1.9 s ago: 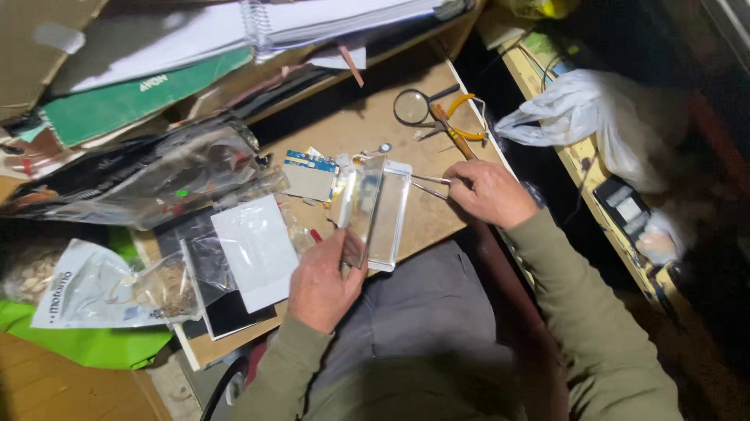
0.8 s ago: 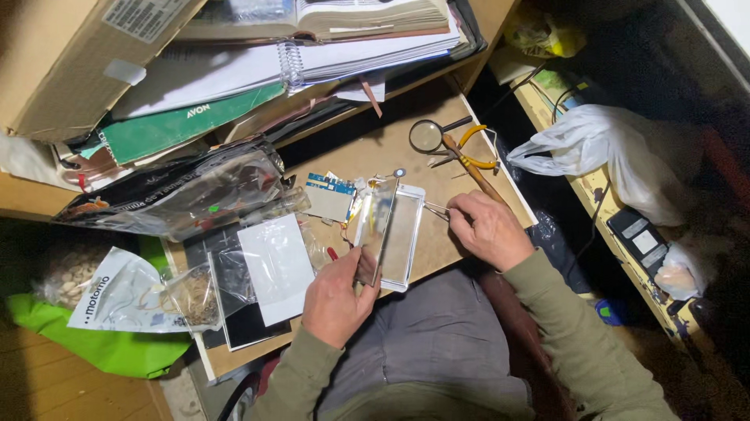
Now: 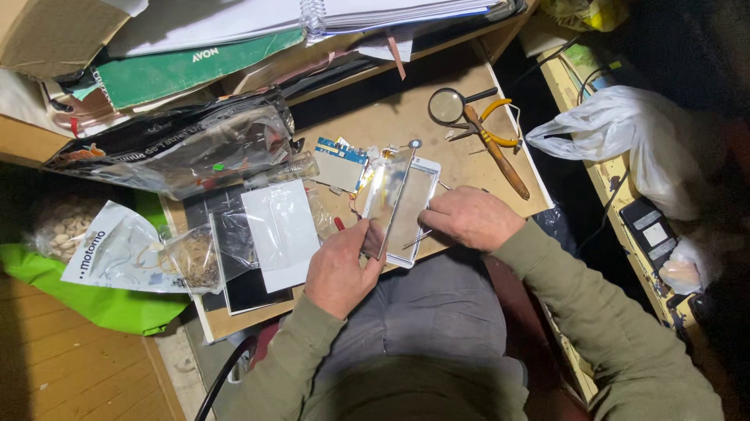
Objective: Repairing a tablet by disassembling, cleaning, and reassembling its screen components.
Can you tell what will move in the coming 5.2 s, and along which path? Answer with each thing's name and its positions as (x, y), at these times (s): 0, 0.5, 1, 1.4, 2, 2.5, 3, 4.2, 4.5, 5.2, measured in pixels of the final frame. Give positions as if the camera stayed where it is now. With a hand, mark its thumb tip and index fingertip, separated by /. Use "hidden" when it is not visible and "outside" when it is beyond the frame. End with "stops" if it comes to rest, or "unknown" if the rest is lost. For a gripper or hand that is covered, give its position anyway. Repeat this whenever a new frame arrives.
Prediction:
LCD panel with black front and silver back: (386, 205) (384, 205) (385, 205) (387, 203) (392, 206) (390, 204) (397, 208) (280, 229) (237, 246) (262, 251)
metal tweezers: (446, 187) (446, 187) (446, 187) (446, 187) (446, 187) (460, 197) (456, 209) (432, 221) (431, 227) (430, 230)
small screwdriver with purple and red handle: (425, 235) (419, 231) (441, 232) (438, 230) (470, 181) (483, 178) stops
left hand: (385, 248)/(369, 224) (381, 249)/(368, 224) (383, 248)/(367, 225) (380, 252)/(368, 225) (386, 253)/(377, 224) (383, 254)/(374, 224) (389, 258)/(374, 224) (264, 271)/(261, 262) (220, 287)/(220, 303) (290, 301)/(269, 268)
right hand: (430, 221)/(429, 219) (429, 227)/(430, 222) (454, 239)/(451, 231) (450, 233)/(452, 230) (475, 192)/(472, 184) (469, 206)/(478, 204) (460, 221)/(461, 223) (439, 221)/(436, 221) (437, 228)/(436, 231) (437, 232)/(434, 234)

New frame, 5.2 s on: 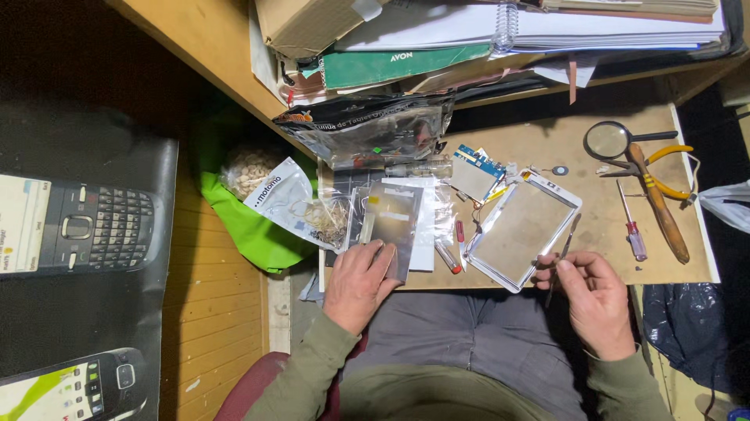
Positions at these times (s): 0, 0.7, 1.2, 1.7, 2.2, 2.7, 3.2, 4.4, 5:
metal tweezers: (561, 257) (611, 270) (608, 231) (588, 225) (583, 224) (583, 229) (580, 224) (585, 233) (581, 228)
left hand: (398, 281)/(390, 246) (528, 280)/(507, 238) (544, 281)/(510, 202) (528, 282)/(510, 207) (531, 283)/(505, 209) stops
right hand: (564, 264)/(560, 265) (607, 269)/(598, 251) (595, 224)/(592, 215) (578, 223)/(573, 212) (571, 220)/(563, 213) (572, 225)/(562, 220) (567, 220)/(555, 216) (578, 231)/(567, 217) (574, 222)/(564, 209)

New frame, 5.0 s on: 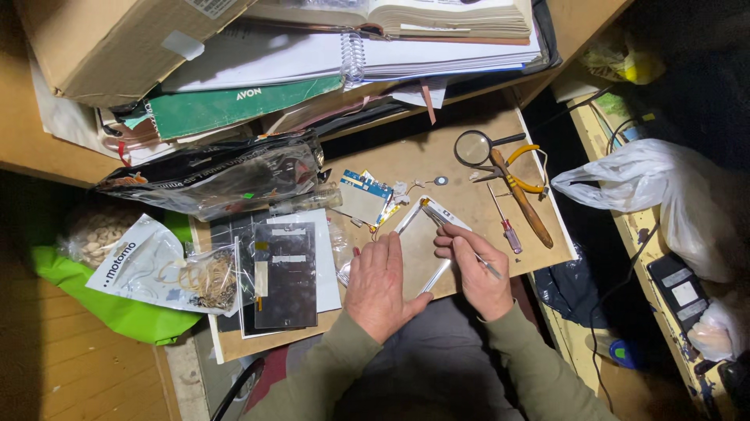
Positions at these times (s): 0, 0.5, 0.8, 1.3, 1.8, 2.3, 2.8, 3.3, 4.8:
metal tweezers: (462, 242) (467, 243) (461, 247) (474, 240) (437, 219) (440, 211) hidden hidden hidden
thin black rectangular frame: hidden hidden hidden hidden hidden (414, 247) (423, 249) (441, 245) (486, 197)
left hand: (428, 299)/(394, 234) (429, 300)/(395, 234) (428, 299)/(395, 235) (429, 300)/(395, 234) (430, 297)/(393, 234) (428, 298)/(392, 234) (427, 301)/(391, 230) (420, 307)/(387, 230) (329, 312)/(243, 274)
right hand: (456, 237)/(445, 225) (462, 239)/(451, 226) (457, 245)/(448, 230) (469, 233)/(454, 216) (432, 218)/(436, 210) (437, 215)/(442, 213) (438, 215)/(437, 207) (463, 210)/(459, 202) (466, 150)/(467, 141)

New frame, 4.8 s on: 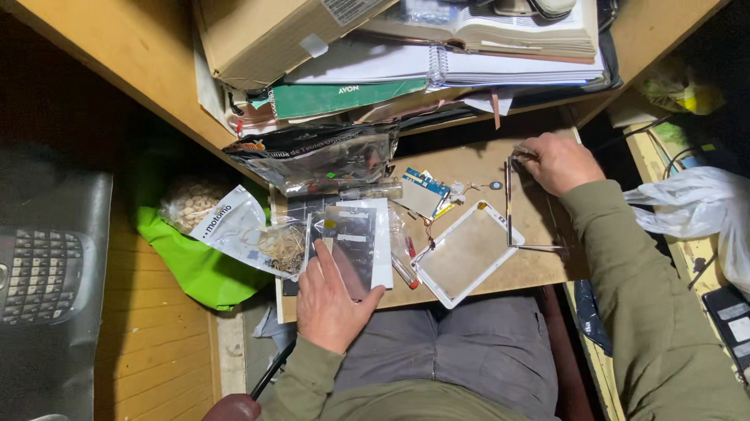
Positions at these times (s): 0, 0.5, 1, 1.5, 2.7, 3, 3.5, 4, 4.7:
LCD panel with black front and silver back: (348, 250) (350, 248) (348, 250) (348, 253) (396, 254) (398, 256) (393, 257) (382, 259) (383, 257)
metal tweezers: hidden (519, 166) (485, 235) (496, 287) (537, 299) (545, 301) (503, 298) (460, 295) (455, 295)
thin black rectangular frame: (537, 203) (539, 201) (534, 203) (534, 203) (547, 201) (545, 194) (529, 205) (486, 222) (484, 224)
left hand: (382, 286)/(316, 241) (375, 282)/(310, 240) (352, 297)/(299, 243) (306, 293)/(361, 261) (363, 281)/(405, 255) (364, 286)/(408, 277) (360, 291)/(400, 270) (354, 294)/(388, 260) (360, 290)/(385, 248)
right hand: (520, 159)/(521, 151) (513, 170)/(513, 161) (472, 238)/(473, 221) (476, 291)/(473, 274) (539, 259)/(534, 253) (554, 241)/(546, 244) (555, 243)/(560, 235) (477, 275)/(461, 264) (470, 282)/(456, 265)

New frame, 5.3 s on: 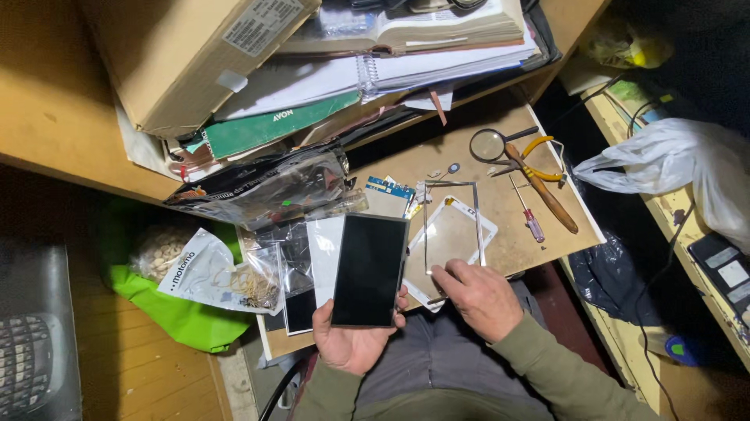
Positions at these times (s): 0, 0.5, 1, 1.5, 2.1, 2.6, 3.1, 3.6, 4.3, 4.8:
LCD panel with black front and silver back: (369, 270) (368, 268) (364, 269) (368, 270) (373, 273) (439, 267) (453, 252) (460, 250) stops
metal tweezers: (438, 301) (437, 299) (435, 296) (438, 299) (518, 263) (599, 226) (569, 232) (538, 261) (514, 254) (511, 252)
thin black rectangular frame: (454, 227) (455, 226) (455, 225) (456, 227) (481, 188) (521, 183) (512, 177) stops
left hand: (330, 299)/(385, 274) (330, 296)/(384, 268) (327, 298)/(379, 267) (327, 301)/(381, 271) (339, 307)/(386, 276) (431, 317)/(405, 259) (445, 295)/(426, 247) (455, 292)/(433, 242) stops
right hand: (455, 279)/(437, 267) (454, 275)/(436, 265) (453, 277)/(435, 263) (448, 283)/(432, 268) (482, 246)/(483, 232) (569, 200)/(576, 199) (549, 222)/(556, 212) (523, 247)/(525, 239) (514, 257)/(509, 223) (510, 256)/(505, 224)

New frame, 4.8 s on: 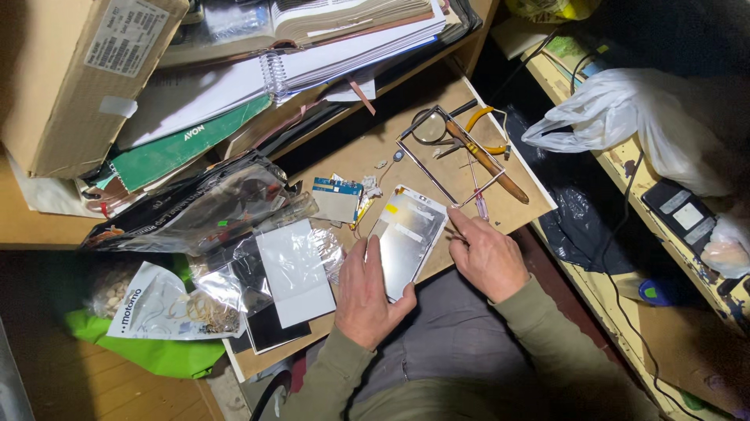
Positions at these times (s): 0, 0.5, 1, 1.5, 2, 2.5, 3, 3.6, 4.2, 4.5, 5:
LCD panel with black front and silver back: (402, 243) (401, 245) (402, 245) (401, 244) (401, 244) (375, 251) (378, 263) (394, 256) stops
metal tweezers: (458, 236) (461, 235) (463, 234) (463, 233) (464, 232) (465, 231) (463, 230) (462, 235) (453, 226) (440, 212) (446, 212)
left hand: (407, 285)/(375, 238) (408, 284)/(375, 239) (408, 287)/(373, 240) (409, 287)/(374, 240) (408, 286)/(374, 238) (371, 289)/(343, 245) (375, 302)/(342, 251) (397, 303)/(361, 253) (393, 301)/(360, 250) (396, 300)/(361, 249) (401, 296)/(362, 249)
right hand: (457, 240)/(449, 208) (460, 238)/(449, 208) (463, 236)/(449, 210) (462, 236)/(448, 210) (460, 235)/(442, 213) (463, 235)/(447, 212) (463, 235)/(447, 212) (460, 235)/(445, 211) (452, 229)/(442, 209) (447, 215)/(432, 198) (448, 213)/(431, 200)

